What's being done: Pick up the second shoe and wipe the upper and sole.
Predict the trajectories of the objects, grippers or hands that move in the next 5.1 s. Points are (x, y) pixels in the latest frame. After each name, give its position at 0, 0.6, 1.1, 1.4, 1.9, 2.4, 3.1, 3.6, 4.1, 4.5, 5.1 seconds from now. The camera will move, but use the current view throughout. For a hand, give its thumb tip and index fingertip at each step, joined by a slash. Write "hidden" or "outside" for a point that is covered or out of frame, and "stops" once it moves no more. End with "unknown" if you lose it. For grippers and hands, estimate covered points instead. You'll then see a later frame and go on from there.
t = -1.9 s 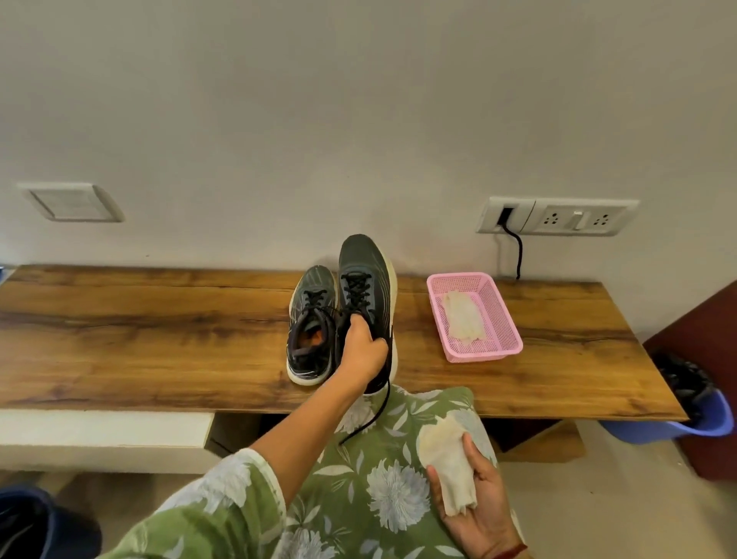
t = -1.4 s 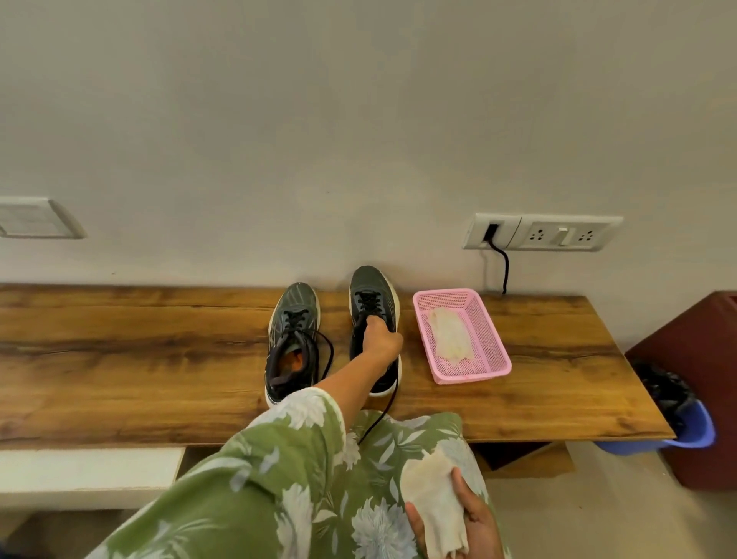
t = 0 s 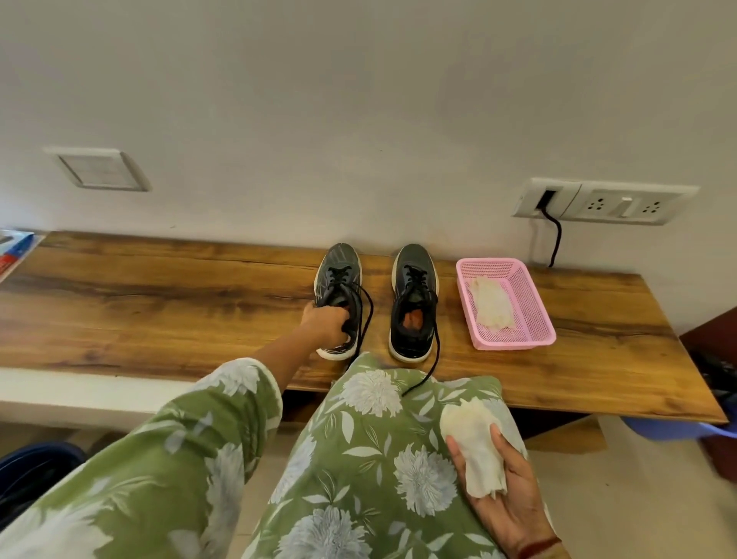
dark grey sneaker with white sole: (339, 297) (354, 323) (312, 284) (332, 323) (408, 356) (419, 313) (395, 338) (427, 345) (392, 329) (373, 342) (378, 322)
white wet wipe: (474, 445) (474, 448) (460, 396) (391, 339) (402, 343) (517, 313) (545, 380) (428, 183) (494, 285) (456, 383) (436, 330)
left hand: (346, 332)/(342, 325) (321, 345)/(331, 338) (256, 330)/(284, 324) (257, 364)/(292, 369) (389, 425)/(370, 395) (401, 363)/(404, 331) (383, 381)/(388, 355) (394, 405)/(409, 366) (389, 390)/(389, 350) (373, 400)/(377, 354) (378, 347)/(390, 310)
right hand: (495, 438)/(461, 414) (475, 438)/(462, 421) (404, 410)/(400, 334) (378, 359)/(334, 319) (403, 341)/(391, 331) (448, 312)/(462, 247) (483, 382)/(491, 380) (402, 209)/(395, 192) (476, 214)/(430, 239) (443, 371)/(435, 338) (441, 335)/(417, 313)

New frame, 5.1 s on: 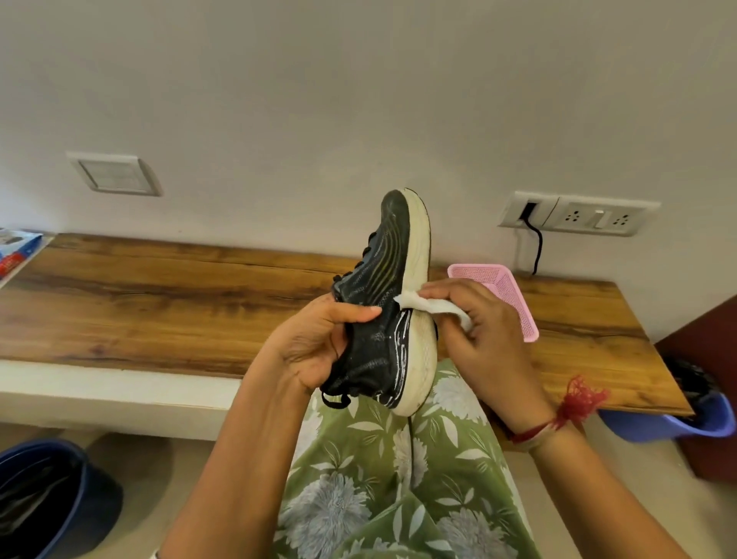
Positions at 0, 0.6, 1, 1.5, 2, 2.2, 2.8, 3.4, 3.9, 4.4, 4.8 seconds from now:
dark grey sneaker with white sole: (383, 300) (374, 303) (378, 320) (383, 317) (381, 316) (378, 320) (373, 323) (364, 307) (375, 306) (382, 317) (372, 331)
white wet wipe: (433, 305) (398, 331) (412, 320) (407, 330) (396, 346) (404, 385) (402, 394) (378, 352) (380, 360) (494, 307) (455, 314)
left hand: (385, 317)/(393, 291) (367, 302)/(381, 297) (378, 298)/(394, 304) (379, 294)/(396, 302) (367, 293)/(389, 305) (365, 296)/(383, 305) (351, 295)/(371, 303) (349, 295)/(374, 304) (383, 294)/(398, 296) (373, 320)/(384, 306) (368, 329)/(374, 315)
right hand: (437, 309)/(417, 291) (413, 351)/(386, 323) (422, 331)/(397, 313) (421, 345)/(392, 328) (422, 368)/(391, 331) (423, 392)/(393, 362) (422, 390)/(399, 369) (400, 374)/(382, 333) (393, 356)/(385, 362) (507, 263)/(486, 253) (456, 267)/(430, 264)

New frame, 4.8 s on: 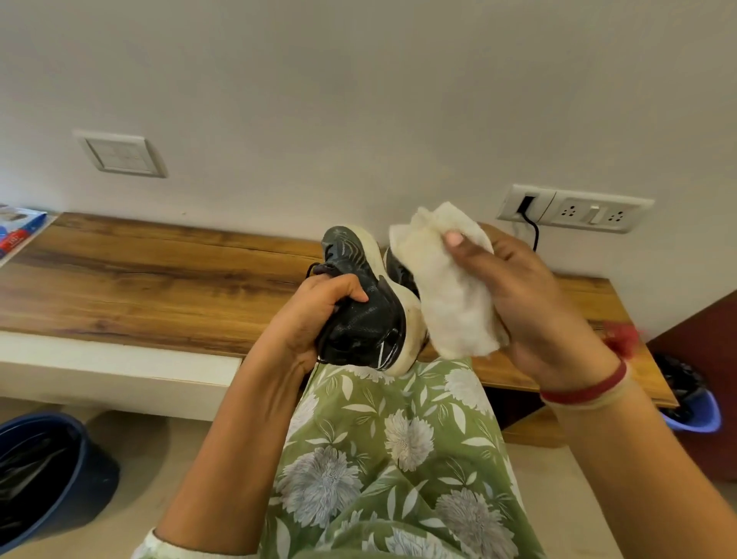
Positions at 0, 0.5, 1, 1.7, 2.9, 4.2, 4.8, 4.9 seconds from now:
dark grey sneaker with white sole: (368, 303) (366, 301) (376, 310) (375, 313) (370, 301) (362, 295) (374, 278) (383, 257)
white wet wipe: (447, 280) (407, 305) (458, 282) (456, 266) (404, 338) (395, 324) (411, 304) (386, 328)
left hand: (365, 298)/(371, 290) (370, 305)/(368, 299) (371, 308)/(380, 301) (370, 311)/(376, 304) (369, 273)/(385, 303) (355, 263)/(383, 279) (363, 235)/(382, 251) (362, 228)/(381, 246)
right hand: (449, 236)/(425, 233) (429, 295)/(398, 266) (428, 306)/(433, 268) (458, 231)/(428, 222) (400, 346)/(375, 312) (416, 337)/(393, 296) (424, 316)/(405, 268) (404, 328)/(381, 289)

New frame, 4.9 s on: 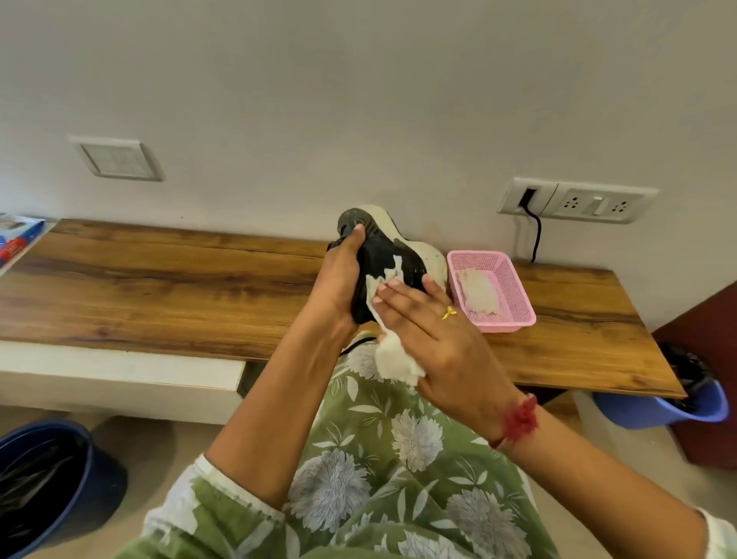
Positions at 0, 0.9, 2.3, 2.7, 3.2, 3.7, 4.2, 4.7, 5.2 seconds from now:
dark grey sneaker with white sole: (386, 256) (397, 253) (393, 263) (396, 260) (397, 268) (392, 286) (386, 313) (416, 302) (430, 311)
white wet wipe: (391, 328) (425, 287) (398, 377) (417, 321) (413, 332) (485, 298) (440, 313) (363, 366) (375, 354)
left hand: (364, 227)/(383, 244) (388, 220)/(406, 236) (371, 221)/(382, 233) (394, 228)/(411, 251) (400, 242)/(413, 266) (391, 285)/(402, 288) (397, 275)/(387, 294) (414, 263)/(416, 292) (422, 269)/(421, 299)
right hand: (410, 328)/(385, 289) (430, 298)/(419, 249) (405, 385)/(393, 334) (431, 338)/(416, 294) (417, 335)/(405, 294) (506, 279)/(483, 272) (418, 313)/(413, 268) (380, 380)/(350, 345) (398, 363)/(364, 326)

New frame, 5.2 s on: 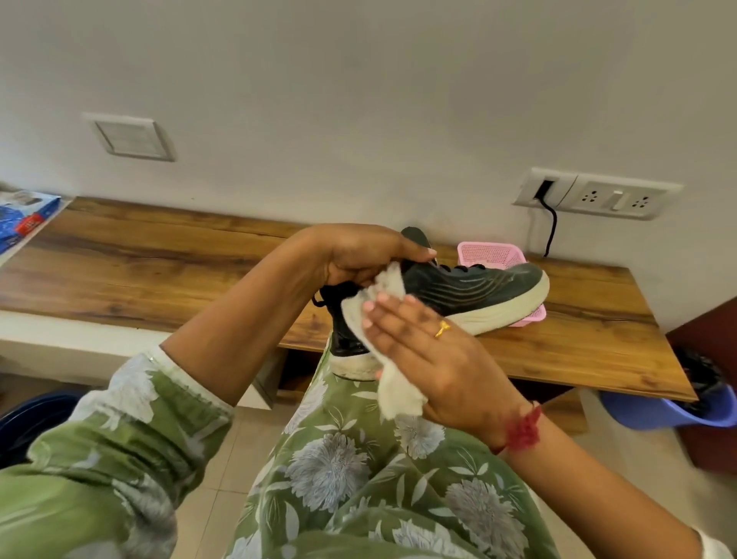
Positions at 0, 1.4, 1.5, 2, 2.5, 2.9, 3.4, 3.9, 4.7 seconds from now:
dark grey sneaker with white sole: (438, 300) (430, 293) (432, 296) (415, 295) (424, 271) (411, 285) (437, 284) (423, 291) (417, 308)
white wet wipe: (380, 340) (406, 340) (394, 371) (465, 305) (483, 238) (438, 268) (411, 289) (491, 247) (458, 259)
left hand: (432, 257)/(429, 287) (427, 246)/(423, 272) (427, 247)/(423, 275) (421, 236)/(409, 261) (435, 207)/(423, 245) (446, 207)/(439, 250) (450, 205)/(439, 248) (435, 223)/(427, 263) (449, 274)/(440, 285)
right hand: (403, 350)/(371, 311) (400, 351)/(393, 308) (405, 365)/(380, 331) (471, 299)/(433, 291) (475, 243)/(467, 201) (430, 281)/(435, 235) (429, 302)/(403, 260) (497, 219)/(481, 220) (475, 223)/(489, 226)

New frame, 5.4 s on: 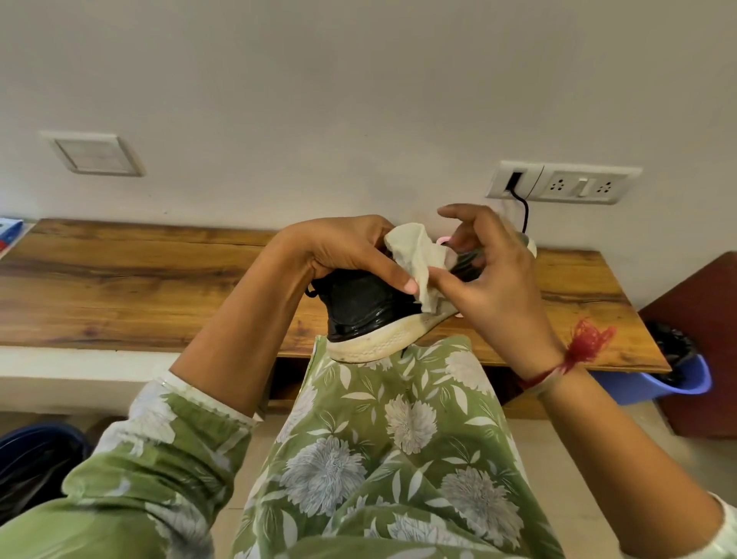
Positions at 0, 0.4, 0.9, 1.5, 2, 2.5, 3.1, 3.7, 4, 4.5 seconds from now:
dark grey sneaker with white sole: (394, 300) (396, 294) (401, 292) (402, 291) stops
white wet wipe: (419, 260) (448, 263) (425, 261) (435, 264) (412, 262) (415, 258) (402, 269) (403, 266) (424, 252) (410, 258)
left hand: (410, 296)/(425, 280) (429, 288)/(411, 282) (409, 170)/(418, 248) (409, 165)/(411, 262) (421, 169)/(402, 242) (425, 168)/(387, 238) (425, 167)/(386, 236) (424, 162)/(387, 235) (420, 168)/(386, 239) (420, 168)/(384, 238)
right hand: (427, 263)/(443, 206) (452, 261)/(453, 253) (425, 280)/(419, 240) (431, 275)/(444, 224) (417, 286)/(414, 265) (432, 268)/(420, 253) (424, 272)/(409, 253) (422, 265)/(409, 251) (446, 248)/(431, 234) (432, 255)/(416, 241)

